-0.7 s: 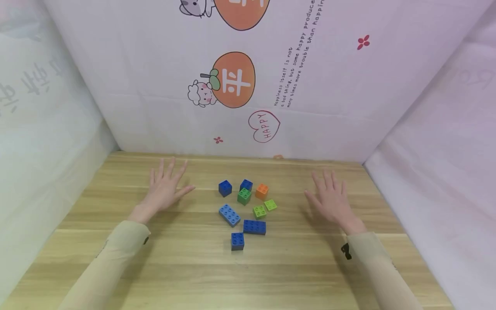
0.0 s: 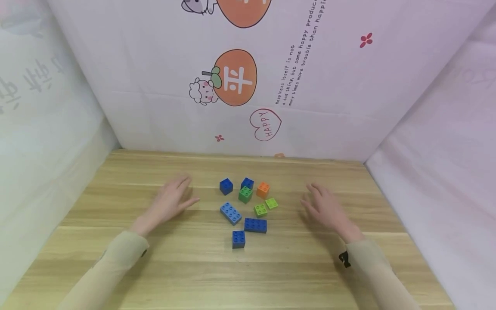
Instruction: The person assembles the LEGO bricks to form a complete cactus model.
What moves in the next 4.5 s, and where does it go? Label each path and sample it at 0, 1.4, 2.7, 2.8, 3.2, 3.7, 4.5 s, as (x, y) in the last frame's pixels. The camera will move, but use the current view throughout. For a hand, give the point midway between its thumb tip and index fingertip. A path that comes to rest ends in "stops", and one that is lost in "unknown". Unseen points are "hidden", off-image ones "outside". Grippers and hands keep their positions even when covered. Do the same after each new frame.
left hand: (202, 188) (228, 224) (243, 237) stops
right hand: (312, 192) (290, 220) (270, 226) (269, 226) (269, 227) (268, 227) (273, 225)

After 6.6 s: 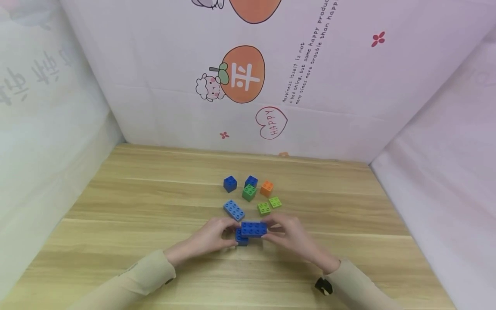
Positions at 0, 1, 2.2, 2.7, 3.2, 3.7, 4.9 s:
right hand: (268, 230) (264, 233) (261, 233) (257, 234) stops

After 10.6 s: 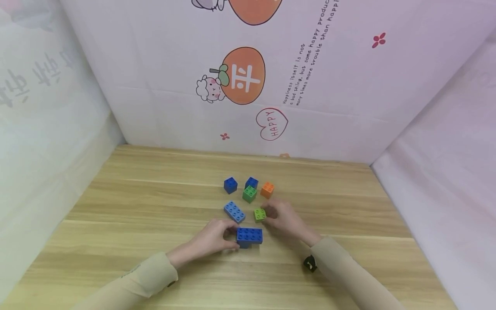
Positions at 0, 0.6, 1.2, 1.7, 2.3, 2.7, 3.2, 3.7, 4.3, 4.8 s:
lime green 2x2 brick: (260, 214) (259, 217) (258, 216) (256, 216) (253, 220) (251, 224) (248, 227) (247, 229) (244, 230) (243, 232)
right hand: (269, 215) (270, 218) (268, 218) (266, 218) (263, 222) (261, 225) (258, 227) (257, 229) (254, 232) (252, 233)

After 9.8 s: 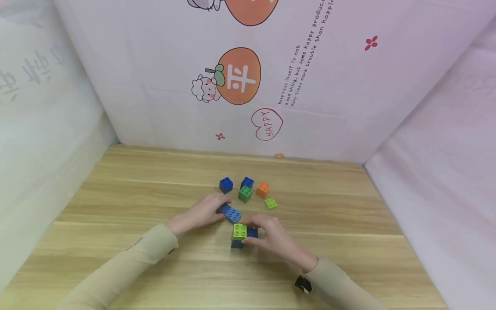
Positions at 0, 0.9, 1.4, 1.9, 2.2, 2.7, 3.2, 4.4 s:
light blue 2x4 brick: (230, 213) (229, 214) (226, 211) (226, 211) (226, 212) (227, 215) (231, 221) (233, 224)
left hand: (237, 209) (235, 212) (231, 209) (229, 211) (229, 212) (231, 215) (234, 220) (237, 224)

